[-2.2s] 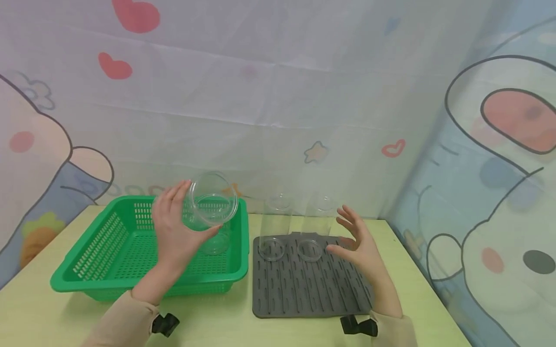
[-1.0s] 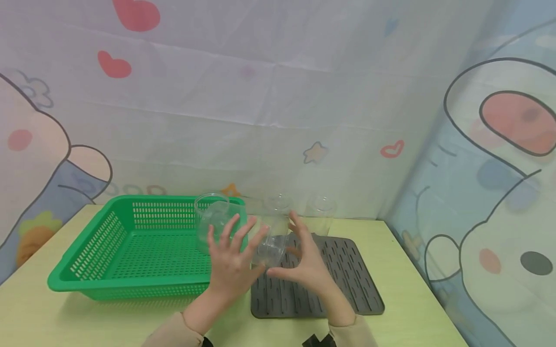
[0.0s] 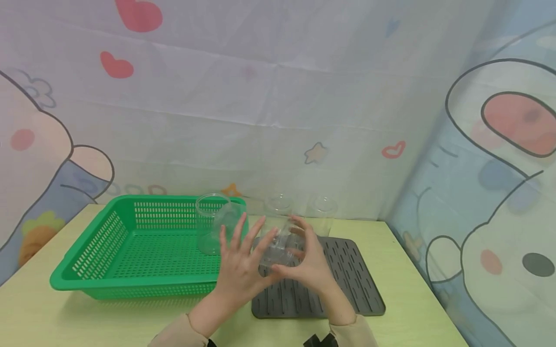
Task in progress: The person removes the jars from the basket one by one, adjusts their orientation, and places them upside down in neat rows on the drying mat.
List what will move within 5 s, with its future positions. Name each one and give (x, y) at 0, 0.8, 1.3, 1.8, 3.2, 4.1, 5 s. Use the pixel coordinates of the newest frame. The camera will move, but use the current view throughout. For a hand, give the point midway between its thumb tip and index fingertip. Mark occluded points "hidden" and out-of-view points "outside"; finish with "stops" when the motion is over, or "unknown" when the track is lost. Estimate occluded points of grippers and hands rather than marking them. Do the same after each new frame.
wide clear plastic jar: (258, 237) (276, 224) (274, 221) (269, 225) (281, 220) (315, 208) (362, 216)
left hand: (279, 249) (220, 206) (228, 210) (247, 212) (258, 206) (299, 203) (350, 213)
right hand: (279, 234) (298, 227) (298, 226) (293, 227) (311, 222) (352, 229) (356, 255)

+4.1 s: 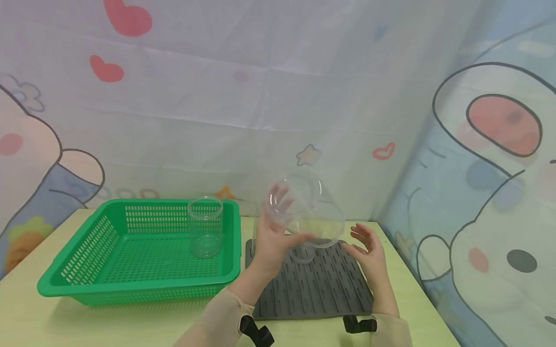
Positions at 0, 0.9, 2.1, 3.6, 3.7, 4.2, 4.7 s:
wide clear plastic jar: (307, 208) (353, 216) (355, 230) (348, 233) (348, 233) (345, 238) (345, 238)
left hand: (290, 204) (341, 213) (344, 222) (338, 227) (339, 226) (343, 221) (326, 212)
right hand: (344, 229) (348, 255) (352, 257) stops

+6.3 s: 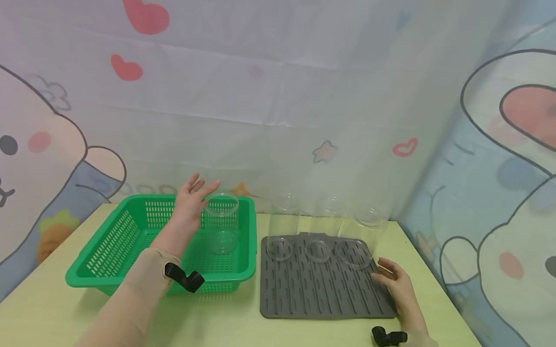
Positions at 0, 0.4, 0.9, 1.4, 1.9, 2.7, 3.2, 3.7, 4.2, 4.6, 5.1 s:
tall clear plastic jar: (222, 224) (222, 224) (222, 224) (222, 223) (219, 221) (204, 201) (205, 207) (223, 220) (245, 236) (251, 241) (255, 240)
left hand: (210, 177) (208, 189) (215, 204) (221, 204) (220, 200) (209, 190) (226, 201) (250, 218) (273, 238) (282, 245) (279, 244)
right hand: (368, 260) (369, 259) (368, 260) (368, 260) (368, 260) (377, 238) (366, 224) (314, 226) (284, 234) stops

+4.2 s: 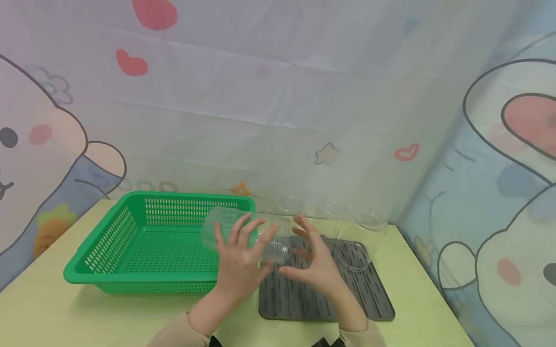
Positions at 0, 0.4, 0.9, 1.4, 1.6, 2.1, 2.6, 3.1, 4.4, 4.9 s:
tall clear plastic jar: (247, 236) (253, 241) (257, 240) (272, 229) (275, 227) (265, 229) (263, 230) (259, 227) (295, 256) (296, 265)
left hand: (274, 239) (283, 246) (280, 245) (236, 213) (229, 209) (251, 219) (251, 219) (250, 217) (294, 249) (294, 254)
right hand: (285, 235) (283, 238) (286, 236) (303, 230) (304, 229) (296, 230) (294, 231) (303, 227) (333, 224) (332, 225)

